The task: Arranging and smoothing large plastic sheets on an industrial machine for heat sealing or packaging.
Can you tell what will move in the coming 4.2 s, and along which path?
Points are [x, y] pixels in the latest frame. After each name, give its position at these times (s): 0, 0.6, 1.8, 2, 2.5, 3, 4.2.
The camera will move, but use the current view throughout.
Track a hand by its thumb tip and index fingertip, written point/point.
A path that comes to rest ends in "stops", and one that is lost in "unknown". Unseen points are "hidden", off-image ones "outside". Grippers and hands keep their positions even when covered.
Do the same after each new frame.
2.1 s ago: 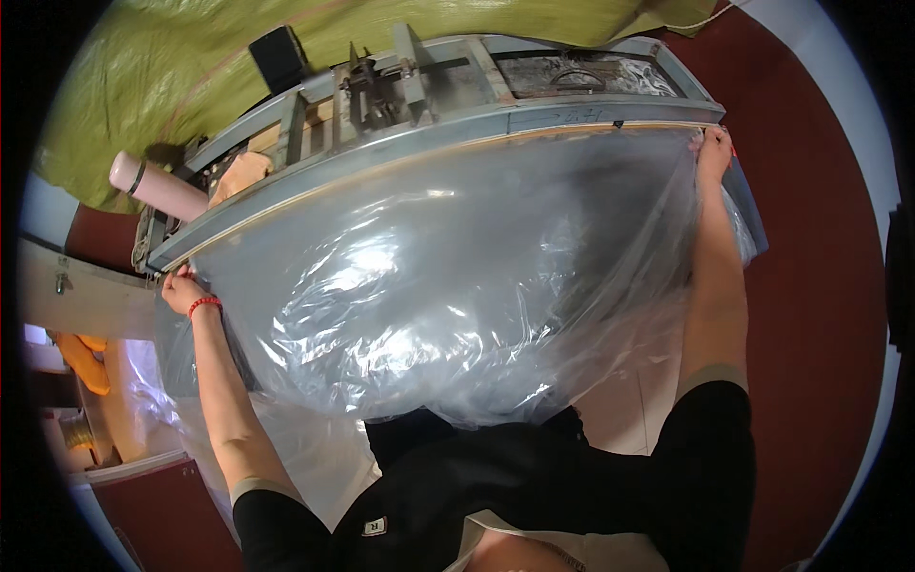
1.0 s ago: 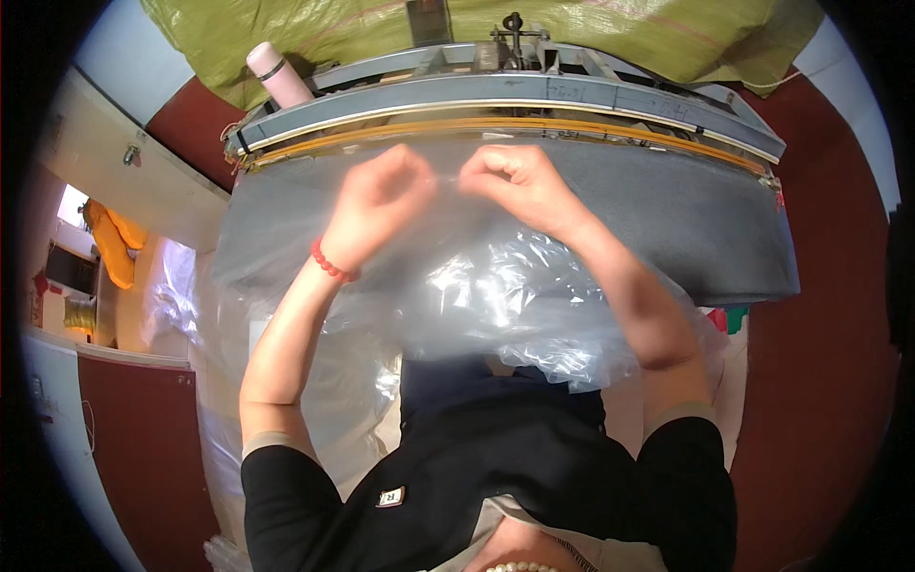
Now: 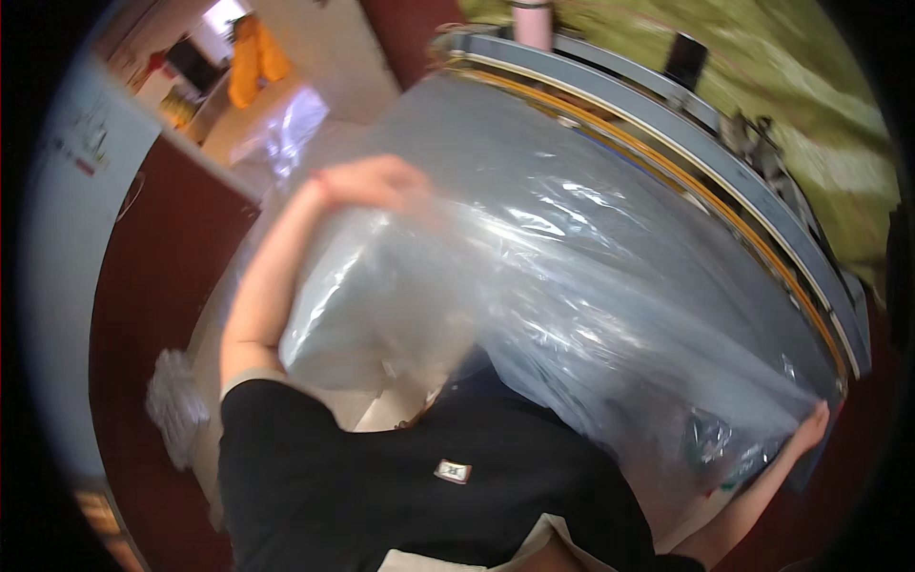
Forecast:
large clear plastic sheet: [536, 293] [579, 298] [583, 299] [590, 300] [655, 304] [667, 304] [590, 283]
left hand: [406, 207]/[417, 203] [403, 152]/[409, 145] [563, 184]/[574, 160] [578, 162]/[580, 154] [503, 95]/[503, 103] [501, 84]/[501, 94] [506, 164]/[501, 127]
right hand: [823, 402]/[823, 397] [822, 442]/[816, 445] [811, 486]/[810, 482] [813, 498]/[813, 491] [834, 364]/[830, 366] [840, 363]/[838, 371] [780, 383]/[779, 389]

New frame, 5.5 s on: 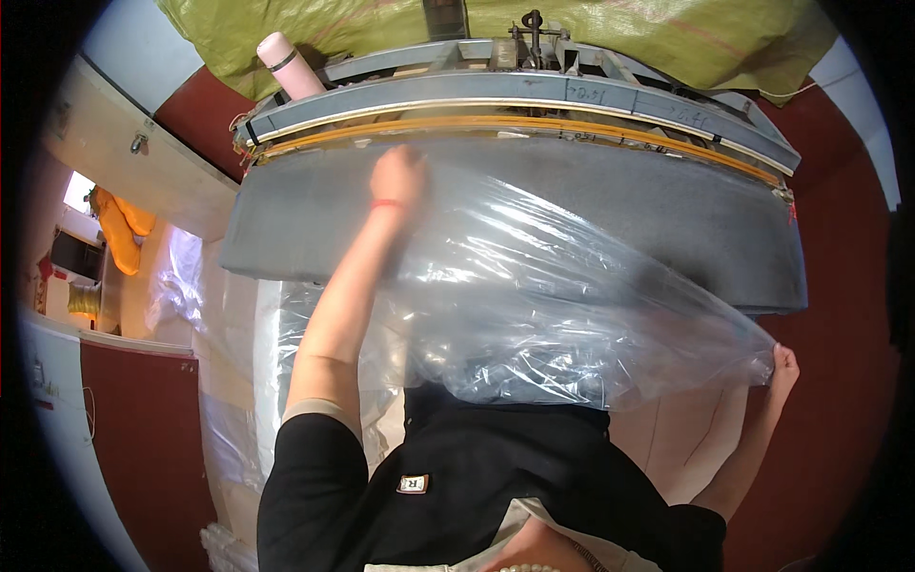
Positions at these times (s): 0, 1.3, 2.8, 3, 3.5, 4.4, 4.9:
large clear plastic sheet: [522, 300] [517, 245] [461, 296] [472, 278] [518, 242] [515, 241] [500, 272]
left hand: [423, 157]/[415, 156] [312, 143]/[330, 153] [437, 203]/[427, 163] [409, 151]/[414, 150] [437, 121]/[435, 126] [439, 133]/[426, 127] [451, 168]/[412, 126]
right hand: [780, 345]/[775, 351] [750, 168]/[746, 173] [427, 168]/[425, 158] [488, 213]/[496, 162] [574, 146]/[581, 160] [574, 155]/[579, 163] [438, 161]/[441, 121]

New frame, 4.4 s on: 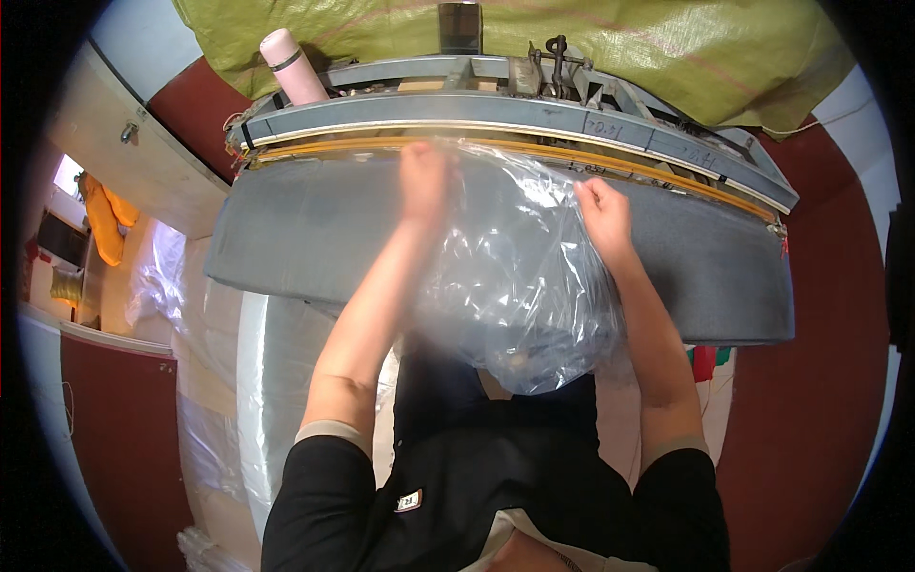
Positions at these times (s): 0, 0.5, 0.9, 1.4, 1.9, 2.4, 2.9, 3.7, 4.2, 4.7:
large clear plastic sheet: [515, 272] [508, 312] [559, 312] [372, 286] [412, 274] [347, 317] [345, 326] [196, 377] [414, 311] [568, 306]
left hand: [443, 154]/[430, 147] [462, 201]/[423, 151] [408, 384]/[416, 389] [107, 225]/[110, 237] [256, 198]/[239, 187] [197, 263]/[201, 262] [197, 336]/[198, 336] [119, 409]/[98, 393] [335, 465]/[343, 452] [609, 247]/[606, 240]
right hand: [580, 186]/[583, 194] [452, 193]/[455, 148] [693, 135]/[686, 134] [748, 226]/[747, 229] [774, 263]/[777, 273] [795, 226]/[802, 236] [646, 132]/[644, 123] outside [598, 239]/[585, 223] [696, 258]/[697, 239]

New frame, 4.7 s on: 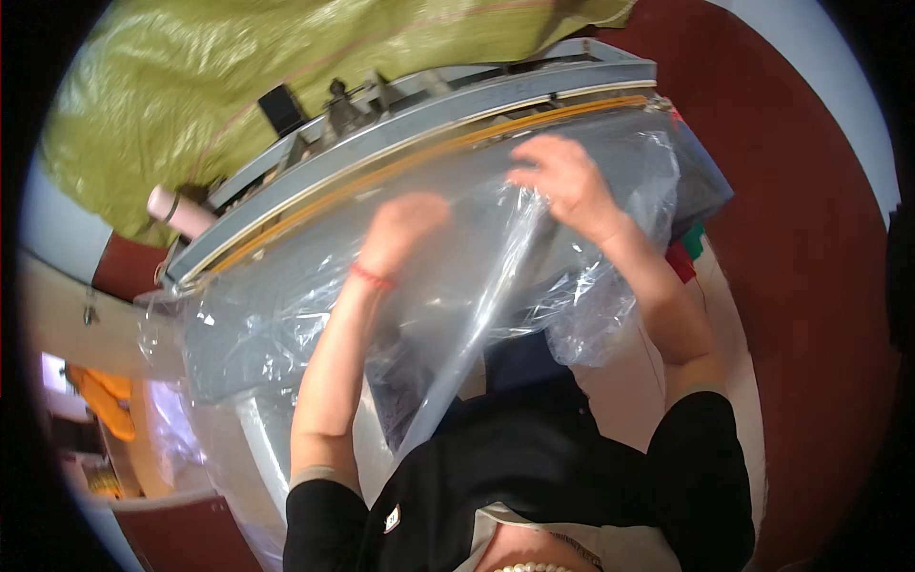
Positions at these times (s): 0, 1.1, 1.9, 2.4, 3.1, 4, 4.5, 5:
large clear plastic sheet: [436, 293] [501, 263] [377, 318] [360, 330] [380, 331] [425, 273] [416, 269] [381, 293]
left hand: [450, 224]/[450, 219] [403, 259]/[394, 261] [187, 392]/[188, 390] [220, 365]/[204, 361] [281, 335]/[268, 316] [212, 262]/[218, 269] [217, 269]/[222, 277] [217, 276]/[215, 275]
right hand: [536, 185]/[522, 169] [625, 150]/[632, 152] [665, 139]/[671, 140] [669, 136]/[678, 143] [716, 129]/[710, 127] [652, 93]/[652, 96] [633, 100]/[639, 102] [619, 81]/[631, 84]

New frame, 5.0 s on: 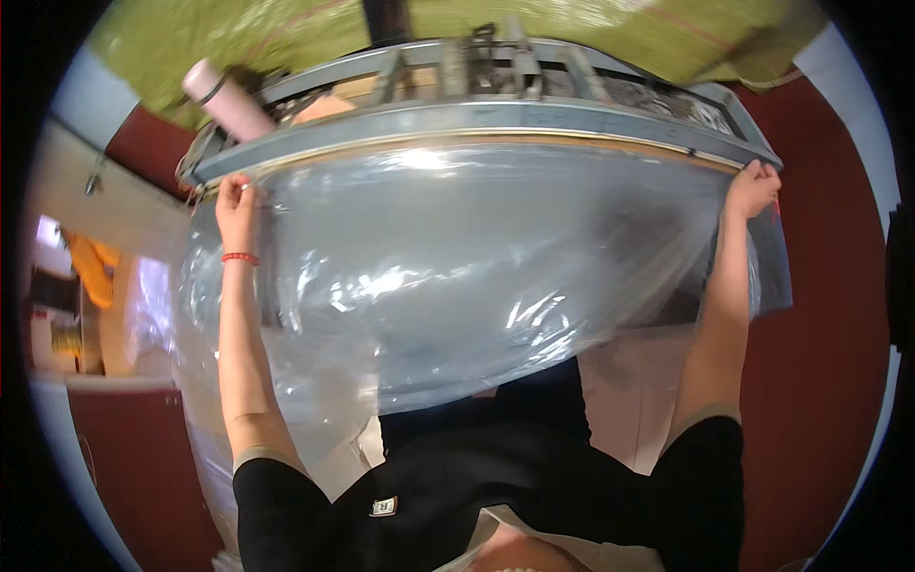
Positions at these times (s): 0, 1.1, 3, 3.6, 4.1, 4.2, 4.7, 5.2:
large clear plastic sheet: [450, 279] [453, 331] [480, 294] [483, 276] [499, 279] [504, 277] [530, 318] [409, 325]
left hand: [248, 185]/[247, 183] [316, 316]/[297, 290] [282, 183]/[288, 189] [232, 184]/[232, 187] [265, 178]/[265, 176] [225, 226]/[224, 221] [445, 409]/[445, 398] [159, 329]/[156, 318]
right hand: [752, 159]/[759, 166] [747, 233]/[750, 243] [761, 227]/[756, 227] [720, 160]/[722, 167] [790, 215]/[795, 212] [804, 274]/[818, 281] [785, 307]/[782, 299] [539, 115]/[506, 133]

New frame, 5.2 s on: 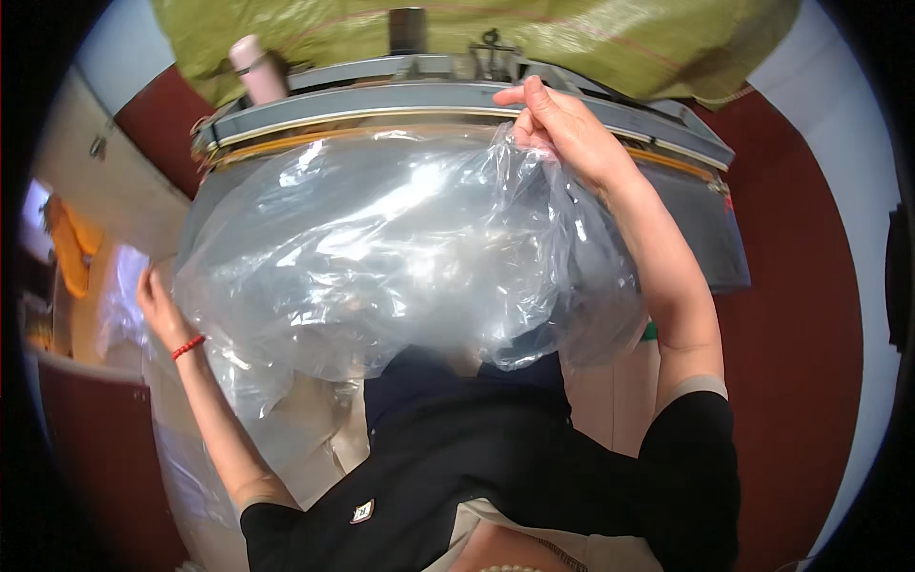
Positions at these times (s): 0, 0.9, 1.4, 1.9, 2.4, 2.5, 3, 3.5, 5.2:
large clear plastic sheet: [415, 257] [430, 290] [464, 297] [495, 294] [447, 337] [436, 336] [388, 273] [530, 268] [491, 262]
left hand: [151, 274]/[148, 266] [398, 176]/[383, 175] [422, 310]/[427, 307] [445, 247]/[441, 226] [332, 400]/[338, 393] [255, 381]/[258, 376] [213, 198]/[198, 191] [215, 154]/[213, 156] [373, 278]/[372, 260]
right hand: [533, 77]/[504, 104] [436, 179]/[420, 168] [548, 154]/[542, 153] [633, 143]/[622, 147] [764, 251]/[757, 252] [773, 265]/[770, 266] [742, 238]/[743, 239] [719, 220]/[724, 225] [729, 227]/[730, 232]

